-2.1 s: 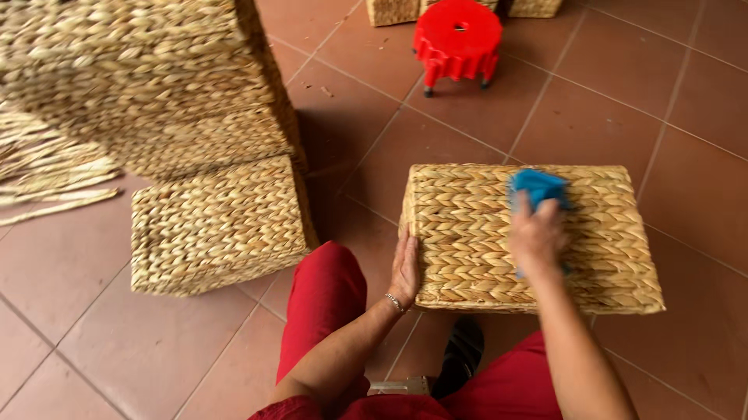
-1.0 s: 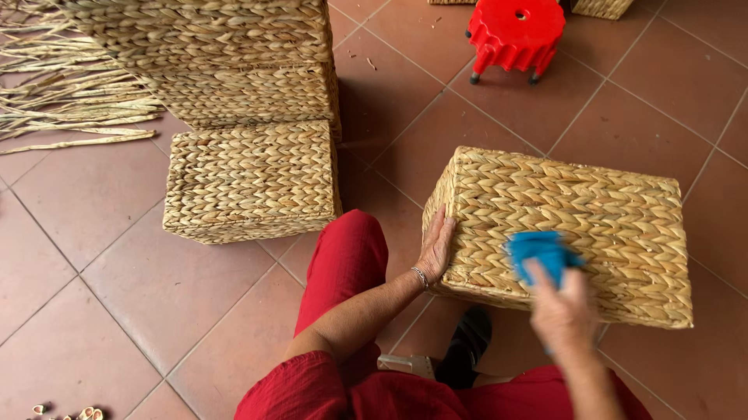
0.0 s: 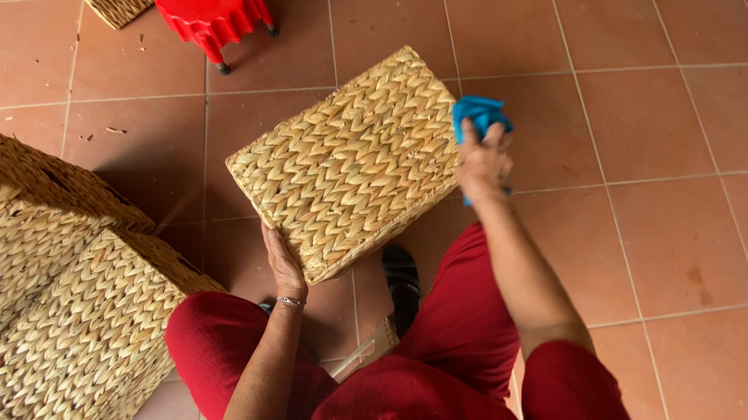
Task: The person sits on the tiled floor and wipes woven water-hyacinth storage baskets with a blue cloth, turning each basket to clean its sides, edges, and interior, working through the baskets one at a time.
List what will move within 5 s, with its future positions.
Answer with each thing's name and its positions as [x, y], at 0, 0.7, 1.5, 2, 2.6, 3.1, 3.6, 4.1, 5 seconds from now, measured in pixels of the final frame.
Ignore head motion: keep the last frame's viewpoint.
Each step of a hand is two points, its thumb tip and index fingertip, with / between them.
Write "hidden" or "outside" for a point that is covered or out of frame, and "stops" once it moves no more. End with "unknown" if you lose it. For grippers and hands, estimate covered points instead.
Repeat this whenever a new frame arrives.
woven water-hyacinth basket: [348, 163] [354, 172] [355, 172] [365, 164] [372, 146] [372, 145] [368, 152] [371, 153] [371, 162]
blue cloth: [480, 119] [446, 102] [418, 94] [372, 159] [317, 241] [401, 139] [434, 116] [282, 213] [294, 141]
left hand: [269, 231]/[266, 216] [268, 229]/[265, 211] [264, 237]/[278, 219] [272, 233]/[291, 220] [274, 217]/[311, 198] [274, 219]/[298, 204] [281, 225]/[303, 214] [278, 241]/[308, 228] [279, 244]/[303, 233]
right hand: [461, 162]/[458, 121] [427, 120]/[430, 99] [403, 126]/[393, 93] [384, 174]/[388, 182] [358, 246]/[330, 247] [401, 178]/[386, 151] [432, 140]/[428, 121] [319, 220]/[280, 226] [305, 153]/[304, 155]

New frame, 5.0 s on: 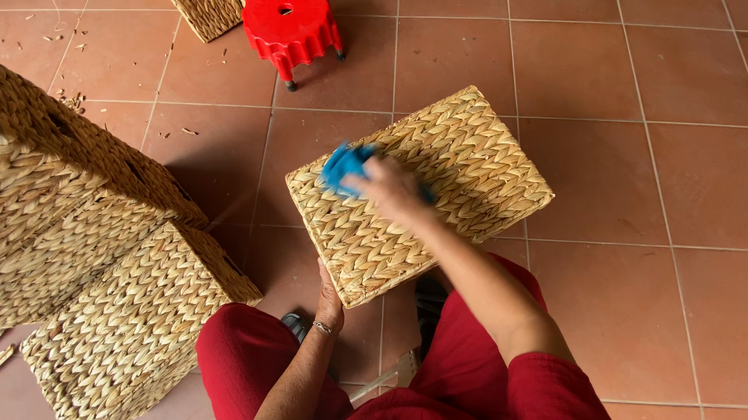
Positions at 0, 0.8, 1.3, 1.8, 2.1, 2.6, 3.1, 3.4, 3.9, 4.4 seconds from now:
woven water-hyacinth basket: [418, 192] [405, 197] [418, 151] [433, 179] [418, 182] [437, 185] [437, 177] [432, 187] [437, 172] [413, 184]
blue cloth: [348, 169] [505, 131] [557, 147] [630, 144] [524, 116] [413, 132] [323, 216] [467, 109] [325, 236] [544, 123]
left hand: [318, 262]/[341, 253] [310, 206]/[316, 204] [338, 234]/[298, 193] [376, 296]/[308, 248] [387, 278]/[335, 236] [387, 279]/[340, 242] [384, 286]/[341, 239] [384, 280]/[339, 244] [376, 271]/[343, 233] [381, 278]/[332, 241]
right hand: [358, 182]/[355, 183] [491, 143]/[517, 111] [548, 136]/[574, 108] [616, 147]/[666, 120] [510, 146]/[520, 109] [419, 162]/[426, 159] [346, 248]/[327, 225] [471, 126]/[480, 151] [346, 277]/[327, 256] [519, 154]/[532, 128]

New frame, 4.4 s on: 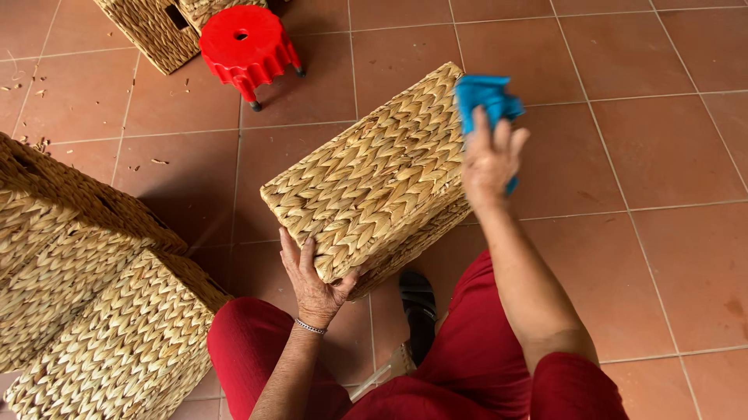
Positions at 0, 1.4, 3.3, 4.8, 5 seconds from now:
woven water-hyacinth basket: [376, 175] [390, 172] [399, 164] [389, 172] [383, 168]
blue cloth: [486, 105] [475, 111] [306, 215] [507, 96] [516, 92]
left hand: [359, 268]/[307, 237] [364, 265]/[304, 230] [358, 274]/[301, 237] [307, 242]/[328, 243] [286, 235]/[308, 223]
right hand: [470, 136]/[476, 110] [468, 146]/[471, 127] [342, 243]/[316, 222] [503, 119]/[518, 90] [507, 115]/[524, 87]

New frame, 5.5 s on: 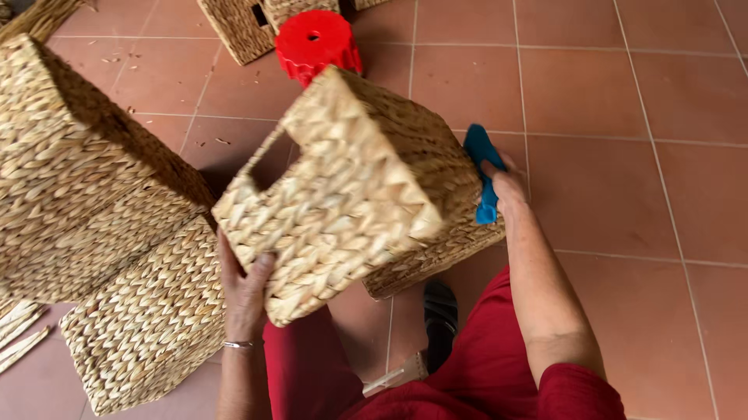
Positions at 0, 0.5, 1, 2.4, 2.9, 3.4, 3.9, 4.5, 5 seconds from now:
woven water-hyacinth basket: [351, 192] [481, 241] [485, 251] [502, 253] [502, 248] [532, 235] [503, 246] [511, 228] [505, 241]
blue cloth: [484, 161] [649, 145] [631, 199] [665, 175] [577, 210] [446, 290] [540, 218] [631, 132] [575, 219]
left hand: [273, 255]/[226, 221] [381, 260]/[344, 204] [401, 200]/[395, 224] [432, 209]/[429, 228] [427, 208]/[422, 234] [432, 205]/[428, 229] [437, 204]/[435, 227] [456, 189]/[460, 199] [431, 210]/[432, 229]
right hand: [485, 159]/[494, 143] [634, 187]/[661, 161] [603, 247]/[650, 218] [603, 219]/[648, 182] [552, 253]/[564, 228] [459, 324]/[442, 306] [524, 262]/[532, 233] [601, 186]/[623, 150] [557, 256]/[561, 230]

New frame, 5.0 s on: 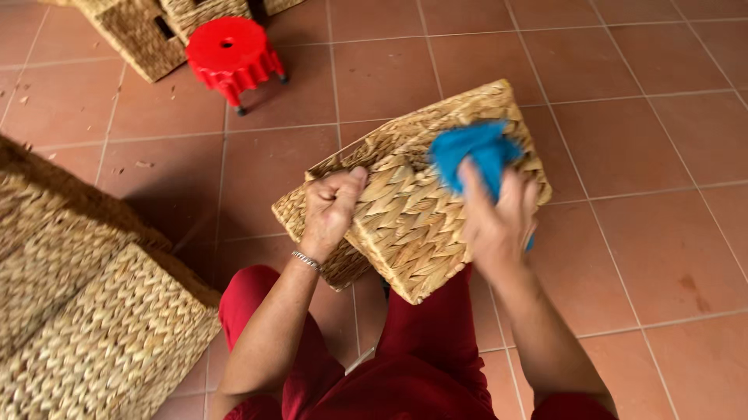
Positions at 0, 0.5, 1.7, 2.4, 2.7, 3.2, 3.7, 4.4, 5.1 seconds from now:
woven water-hyacinth basket: [427, 189] [437, 188] [429, 196] [438, 179] [445, 169] [463, 180] [416, 173] [362, 196] [365, 200]
blue cloth: [473, 155] [379, 267] [479, 158] [466, 185] [478, 168] [586, 163] [558, 119] [453, 144] [381, 140]
left hand: [359, 175]/[365, 193] [348, 174]/[351, 199] [364, 166]/[357, 198] [360, 156]/[364, 182] [349, 157]/[347, 168] [358, 177]/[354, 189] [352, 153]/[332, 166] [307, 175]/[289, 173] [267, 192]/[261, 224]
right hand: [469, 190]/[464, 165] [392, 299]/[378, 281] [462, 197]/[462, 167] [457, 221]/[448, 192] [470, 207]/[469, 181] [581, 173]/[604, 149] [556, 143]/[550, 129] [442, 168]/[460, 137] [384, 168]/[381, 144]

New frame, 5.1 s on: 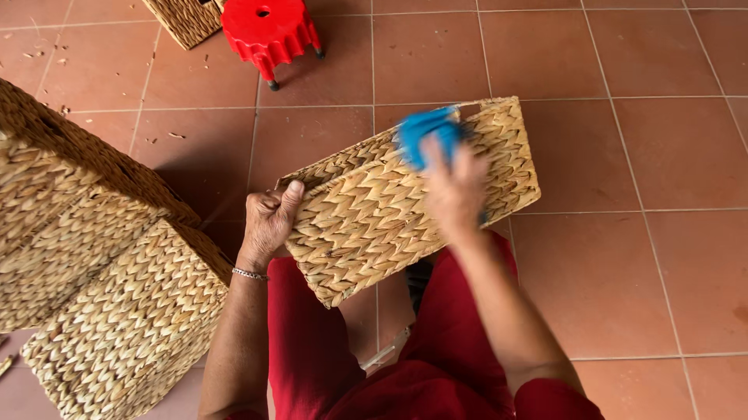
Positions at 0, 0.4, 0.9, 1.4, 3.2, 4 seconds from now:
woven water-hyacinth basket: [403, 201] [415, 193] [404, 191] [406, 182] [394, 198] [394, 182]
blue cloth: [429, 136] [364, 168] [528, 114] [339, 226] hidden [509, 110]
left hand: [300, 185]/[292, 217] [268, 177]/[302, 190] [295, 177]/[299, 194] [267, 173]/[278, 188] [272, 170]/[277, 195] [272, 171]/[273, 196]
right hand: [428, 167]/[430, 142] [374, 199]/[361, 167] [503, 147]/[517, 114] [366, 253]/[344, 237] unknown

